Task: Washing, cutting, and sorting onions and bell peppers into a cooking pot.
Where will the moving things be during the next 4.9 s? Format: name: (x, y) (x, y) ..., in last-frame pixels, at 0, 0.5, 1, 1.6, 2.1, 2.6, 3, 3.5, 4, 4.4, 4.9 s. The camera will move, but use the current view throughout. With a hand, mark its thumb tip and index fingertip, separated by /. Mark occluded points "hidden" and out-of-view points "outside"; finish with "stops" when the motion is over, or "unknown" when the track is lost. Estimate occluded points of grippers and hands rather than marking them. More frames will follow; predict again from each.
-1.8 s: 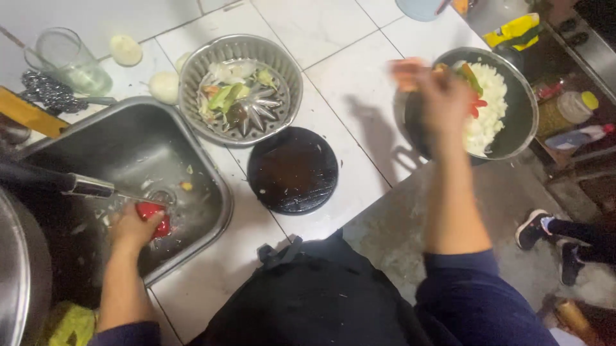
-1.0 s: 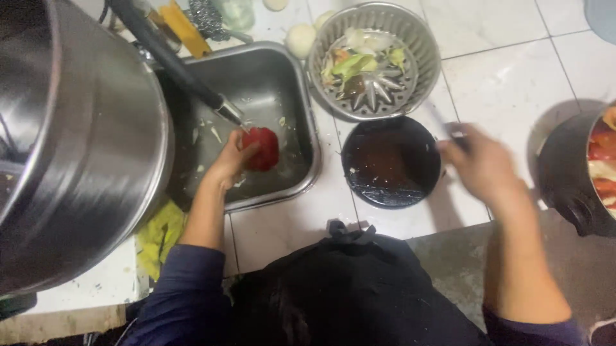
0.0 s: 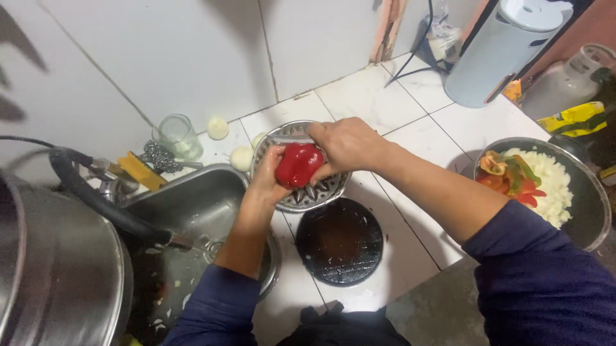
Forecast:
red bell pepper: (299, 165) (290, 149) (283, 145) (295, 154) (282, 152) (290, 164) (296, 171) (303, 179) (307, 179) (307, 172) (303, 152)
small kitchen knife: (300, 138) hidden hidden hidden hidden hidden hidden (311, 155) (315, 157) (328, 162) hidden
red bell pepper slice: hidden hidden hidden hidden (323, 171) (505, 160) (529, 190) (524, 195) stops
left hand: (285, 145)/(302, 144) (271, 144)/(285, 135) (270, 145)/(262, 132) (279, 147)/(279, 135) (263, 141)/(266, 132) (266, 147)/(286, 144) (276, 153)/(291, 150) (305, 164)/(315, 160) (312, 163)/(319, 158) (309, 152)/(317, 154) (281, 152)/(286, 144)
right hand: (316, 185)/(322, 139) (290, 192)/(308, 164) (298, 160)/(294, 184) (309, 153)/(317, 144) (332, 176)/(333, 170) (496, 168)/(497, 159) (490, 158)/(489, 164) (327, 194)/(336, 158) (325, 194)/(339, 161) (326, 185)/(343, 162) (300, 185)/(322, 172)

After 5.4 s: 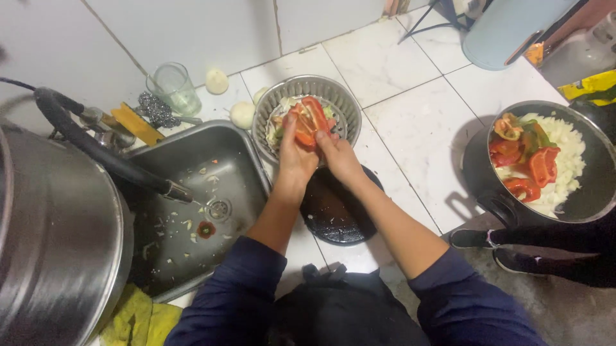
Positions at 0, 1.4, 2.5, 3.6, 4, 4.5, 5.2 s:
red bell pepper: (308, 123) (302, 123) (311, 157) (306, 154) (307, 128) (299, 136) (294, 133)
small kitchen knife: hidden hidden (317, 132) (308, 141) (313, 130) (309, 114) (312, 128)
left hand: (282, 119)/(305, 108) (286, 118)/(290, 108) (311, 131)/(321, 131) (306, 131)/(319, 134) (286, 122)/(295, 120) (274, 117)/(292, 116) (267, 115)/(286, 116)
right hand: (317, 138)/(317, 156) (472, 143)/(489, 139) (329, 176)/(341, 136) (323, 160)/(334, 147) (317, 140)/(332, 148) (309, 158)/(334, 132) (305, 154)/(327, 143)

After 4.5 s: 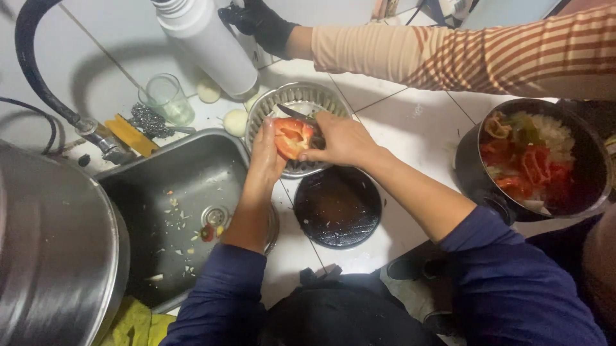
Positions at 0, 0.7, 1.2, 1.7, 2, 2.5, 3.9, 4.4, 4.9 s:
red bell pepper: (293, 137) (287, 135) (283, 126) (285, 130) (282, 127) (285, 130) (181, 223) (218, 215) (260, 107)
small kitchen knife: (299, 115) (303, 129) (370, 130) (373, 135) (375, 138) (311, 139) (329, 134) (315, 151) (315, 164)
left hand: (267, 120)/(284, 118) (260, 117)/(279, 118) (260, 117)/(263, 117) (257, 119)/(284, 112) (268, 119)/(271, 114) (272, 121)/(276, 116) (184, 213)/(188, 207) (212, 214)/(211, 218) (249, 123)/(243, 118)
right hand: (302, 158)/(325, 132) (297, 155)/(319, 143) (315, 143)/(334, 121) (312, 130)/(317, 122) (340, 135)/(332, 126) (321, 144)/(321, 145) (330, 151)/(334, 158) (324, 161)/(328, 164) (318, 178)/(326, 176)

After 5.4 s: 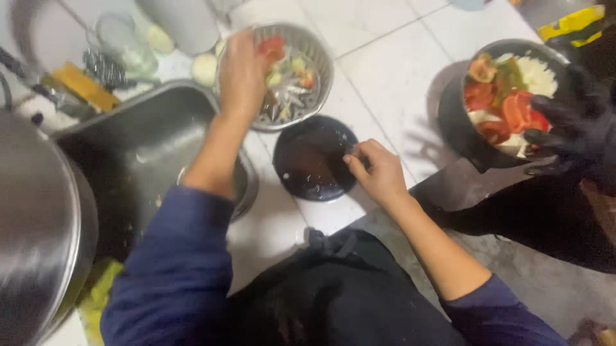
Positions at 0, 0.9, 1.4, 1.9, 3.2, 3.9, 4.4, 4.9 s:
red bell pepper: (270, 50) (575, 77) (589, 80) (589, 80) hidden hidden hidden hidden
small kitchen knife: (354, 154) (539, 74) (482, 156) (438, 143) hidden (410, 160) (410, 167) (401, 167)
pepper stem scrap: (182, 200) (182, 200) (182, 200) (182, 200) (182, 200) (182, 200) (250, 164) (294, 141)
left hand: (263, 59)/(255, 40) (226, 189)/(204, 172) (195, 217)/(171, 211) (177, 221)/(170, 219) (221, 213)/(207, 201) (188, 170)/(185, 166) (220, 173)/(205, 178) (276, 139)/(258, 117)
right hand: (344, 155)/(351, 152) (510, 104)/(532, 82) (481, 174)/(492, 167) (454, 152)/(453, 135) (492, 117)/(489, 109) (398, 182)/(393, 174) (400, 185)/(397, 184) (393, 184)/(390, 183)

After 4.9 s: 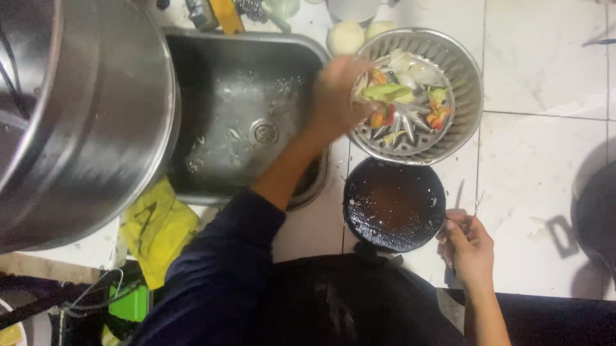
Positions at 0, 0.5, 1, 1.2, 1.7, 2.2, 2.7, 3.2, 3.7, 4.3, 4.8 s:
small kitchen knife: (472, 213) (477, 213) (477, 213) (479, 212) (482, 222) (475, 213) (480, 215) (482, 214) (474, 215) (484, 217) (482, 218)
pepper stem scrap: (380, 117) (389, 141) stops
left hand: (363, 104)/(360, 67) (195, 121)/(183, 118) (279, 138)/(253, 117) (312, 154)/(286, 126) (311, 171)/(311, 174) (406, 104)/(413, 82) (264, 136)/(265, 129) (262, 132)/(260, 130) (323, 113)/(325, 105) (300, 148)/(301, 150) (355, 77)/(358, 74)
right hand: (448, 224)/(445, 220) (454, 223)/(452, 221) (453, 221)/(452, 219) (454, 222)/(453, 218) (460, 225)/(458, 222) (452, 222)/(450, 217) (454, 222)/(454, 219) stops

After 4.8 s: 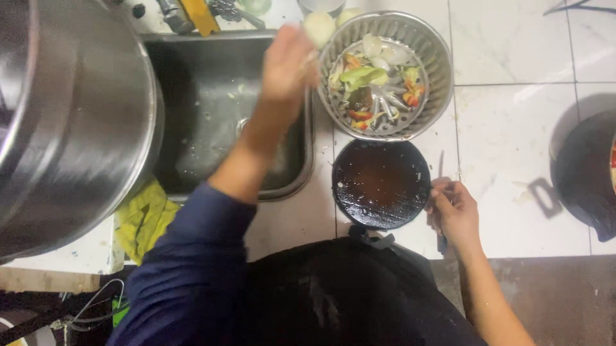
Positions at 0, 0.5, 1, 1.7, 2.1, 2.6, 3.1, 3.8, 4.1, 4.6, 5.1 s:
small kitchen knife: (456, 183) (461, 184) (461, 191) (456, 186) (462, 194) (459, 191) (460, 184) (464, 184) (460, 185) (457, 181) (462, 179)
left hand: (317, 57)/(319, 55) (214, 78)/(214, 72) (230, 88)/(236, 85) (205, 94)/(205, 93) (196, 127)/(200, 132) (334, 77)/(327, 79) (237, 141)/(206, 119) (263, 136)/(264, 136) (331, 63)/(331, 67) (225, 92)/(211, 83) (224, 138)/(221, 144)
right hand: (432, 191)/(432, 191) (438, 192)/(438, 191) (441, 200)/(440, 200) (436, 197)/(434, 196) (440, 203)/(441, 203) (439, 196)/(438, 199) (437, 192)/(437, 192) (441, 195)/(442, 195) (439, 195)/(438, 195) (437, 191)/(437, 191) (439, 189)/(440, 190)

